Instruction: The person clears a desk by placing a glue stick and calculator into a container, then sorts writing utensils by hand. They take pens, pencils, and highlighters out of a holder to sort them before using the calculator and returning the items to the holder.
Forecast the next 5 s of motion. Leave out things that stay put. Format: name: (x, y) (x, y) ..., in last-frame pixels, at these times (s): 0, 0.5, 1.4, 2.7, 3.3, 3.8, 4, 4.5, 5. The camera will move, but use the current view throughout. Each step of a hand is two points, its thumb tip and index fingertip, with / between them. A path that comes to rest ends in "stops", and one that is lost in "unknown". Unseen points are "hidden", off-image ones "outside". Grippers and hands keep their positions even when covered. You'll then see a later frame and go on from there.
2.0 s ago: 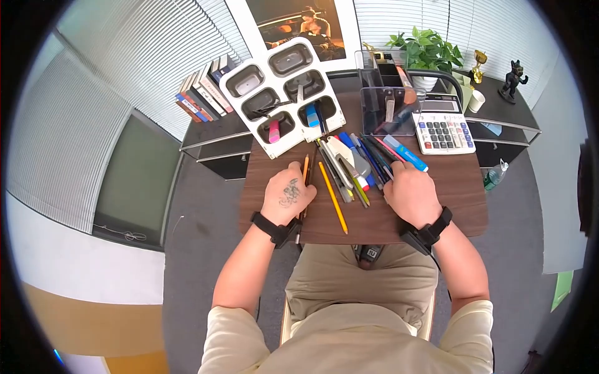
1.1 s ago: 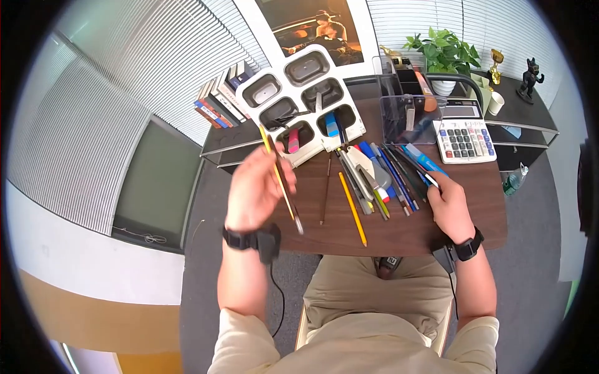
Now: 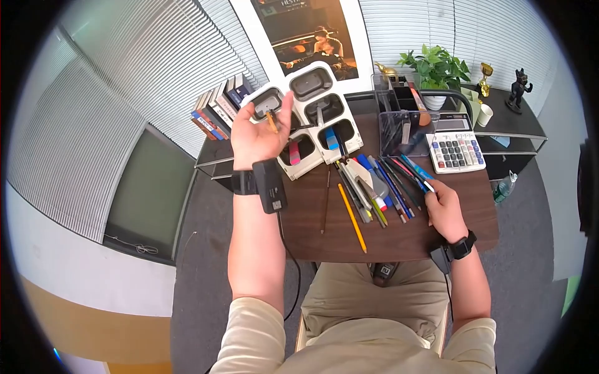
blue and white pen bunch: (417, 177) (419, 177) (364, 123) (308, 94) stops
blue highlighter: (418, 168) (418, 168) (418, 168) (418, 168) (416, 171) (412, 177) (420, 169) (343, 113) (325, 111)
left hand: (254, 103)/(278, 95) (249, 106)/(275, 96) (306, 179)/(309, 191) (308, 181)/(311, 190) (313, 182)/(314, 190) (313, 186)/(315, 189) stops
right hand: (430, 193)/(422, 184) (429, 193)/(422, 184) (380, 139)/(377, 125) (358, 199)/(375, 176) (421, 190)/(429, 181) (423, 189)/(426, 184) (426, 184)/(433, 181) (341, 134)/(348, 137) (357, 128)/(356, 115)

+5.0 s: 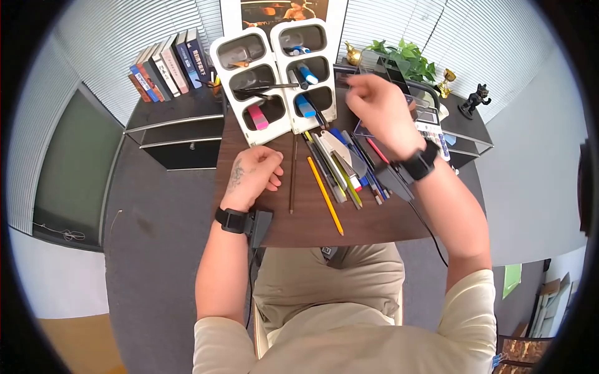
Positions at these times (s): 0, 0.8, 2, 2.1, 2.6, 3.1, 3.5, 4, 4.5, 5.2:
red and dark pen bunch: (376, 151) (375, 158) (388, 143) (368, 138) (282, 115) (272, 119) stops
blue and gray pen bunch: (366, 170) (366, 170) (366, 170) (366, 170) (366, 170) (366, 170) (361, 155) (361, 150) (369, 145) (371, 146)
amber pencil and brown pencil: (326, 195) (326, 195) (326, 195) (326, 195) (326, 195) (326, 195) (326, 195) (326, 195) (325, 197) (292, 192)
right hand: (354, 98)/(351, 84) (390, 171)/(392, 163) (400, 166)/(399, 159) (374, 165)/(372, 163) (274, 119)/(275, 124) (361, 140)/(362, 129) (369, 169)/(370, 157) (379, 165)/(379, 162) (380, 161)/(385, 162) (382, 163)/(387, 163)

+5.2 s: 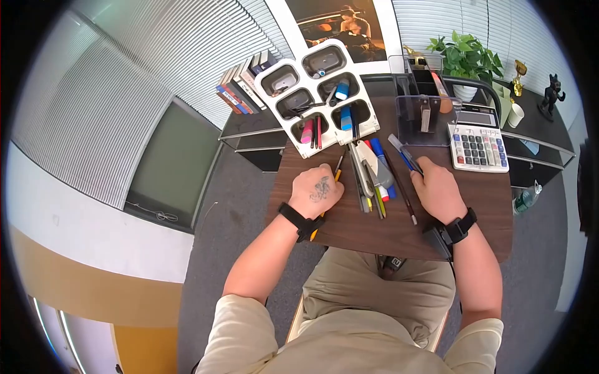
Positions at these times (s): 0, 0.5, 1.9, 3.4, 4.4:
blue and gray pen bunch: (406, 155) (408, 144) (280, 87) stops
amber pencil and brown pencil: (328, 196) (327, 199) (330, 202) (304, 107) (304, 107)
left hand: (336, 183)/(325, 182) (335, 184)/(324, 185) (322, 180)/(319, 188) (314, 163)/(324, 162) (362, 183)/(353, 193)
right hand: (415, 173)/(422, 173) (415, 165)/(410, 165) (286, 64)/(294, 57) (336, 115)/(342, 130) (373, 177)/(387, 166)

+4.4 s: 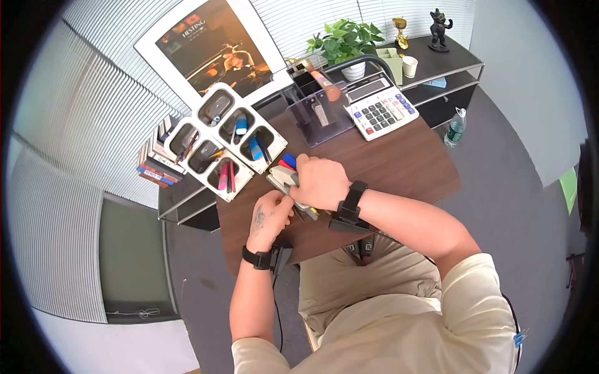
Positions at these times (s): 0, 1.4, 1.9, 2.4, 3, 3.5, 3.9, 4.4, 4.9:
white and gray stapler: (287, 176) (353, 106) (340, 116) (332, 103) (345, 118) stops
clear plastic desk organizer: (316, 104) (316, 104) (306, 108) stops
gray and black pen bunch: (294, 199) (294, 199) (294, 199) (294, 199) (294, 199) (294, 199) (294, 199) (302, 206) (278, 219)
red and blue markers: (289, 163) (289, 163) (289, 163) (289, 163) (289, 163) (289, 163) (289, 163) (289, 163) (304, 170)
olive green pencil: (309, 192) (309, 192) (309, 192) (309, 192) (309, 192) (309, 192) (309, 192) (309, 192) (290, 168)
lemon yellow pencil: (294, 191) (294, 191) (294, 191) (294, 191) (294, 191) (294, 191) (294, 191) (294, 191) (278, 198)
left hand: (292, 195)/(290, 208) (291, 119)/(285, 115) (283, 121)/(281, 117) (285, 119)/(283, 114) (286, 115)/(287, 112) (288, 116)/(288, 110) (248, 160)/(241, 150) (293, 192)/(277, 197) (275, 201)/(267, 208)
right hand: (298, 185)/(306, 170) (359, 113)/(364, 107) (350, 136)/(348, 118) (348, 117)/(343, 107) (390, 134)/(389, 87) (385, 127)/(388, 81) (392, 100)/(396, 78) (312, 185)/(322, 167) (321, 177)/(321, 163)

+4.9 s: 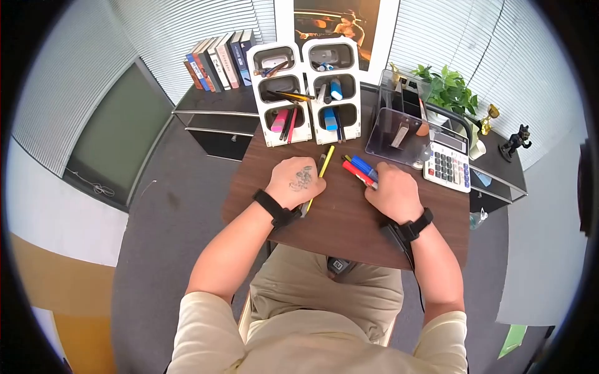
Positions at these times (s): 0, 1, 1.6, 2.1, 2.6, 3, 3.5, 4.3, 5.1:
gray and black pen bunch: (308, 196) (279, 120) (271, 113) (273, 111) (282, 124) (341, 72) (356, 61) stops
red and blue markers: (364, 172) (368, 176) (370, 174) (374, 171) (373, 171) (372, 171) (376, 168) (370, 178) (388, 167)
olive green pencil: (350, 160) (353, 164) (354, 161) (356, 158) (356, 158) (356, 158) (358, 154) (343, 166) (361, 151)
dark brown pencil: hidden hidden hidden hidden hidden hidden hidden (382, 225) (378, 158)
gray and black pencil: hidden hidden hidden hidden hidden hidden hidden (343, 168) (359, 145)
left hand: (322, 180)/(308, 180) (274, 94)/(287, 100) (269, 95)/(282, 96) (261, 97)/(275, 97) (275, 136)/(288, 129) (330, 71)/(343, 77) (323, 96)/(338, 103) (336, 148)/(339, 154) (360, 141)/(361, 149)
right hand: (373, 188)/(381, 178) (383, 190)/(385, 184) (384, 189)/(387, 183) (386, 186)/(389, 180) (386, 187)/(389, 182) (386, 187)/(390, 181) (388, 186)/(390, 177) (364, 193)/(359, 186) (378, 181)/(374, 168)

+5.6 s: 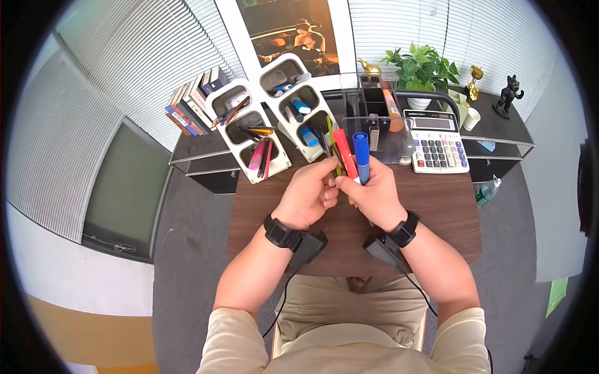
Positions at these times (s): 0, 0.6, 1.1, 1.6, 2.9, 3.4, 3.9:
red and blue markers: (355, 163) (364, 154) (370, 155) (358, 187) (368, 171) (366, 176) (378, 170)
olive green pencil: (334, 148) (328, 142) (360, 192) (351, 169) (343, 171) (314, 155) (308, 151)
dark brown pencil: (348, 160) (346, 146) hidden hidden hidden (336, 169) (328, 158)
gray and black pencil: (326, 148) (323, 146) (320, 135) hidden hidden hidden hidden
left hand: (332, 159)/(337, 167) (331, 157)/(341, 166) (330, 140)/(342, 147) (279, 91)/(269, 79) (329, 172)/(328, 160) (314, 145)/(327, 145) (310, 143)/(322, 137)
right hand: (338, 181)/(341, 167) (347, 163)/(349, 159) (352, 167)/(355, 157) (370, 196)/(375, 191) (357, 195)/(356, 188) (354, 197)/(350, 188) (359, 180)/(359, 165)

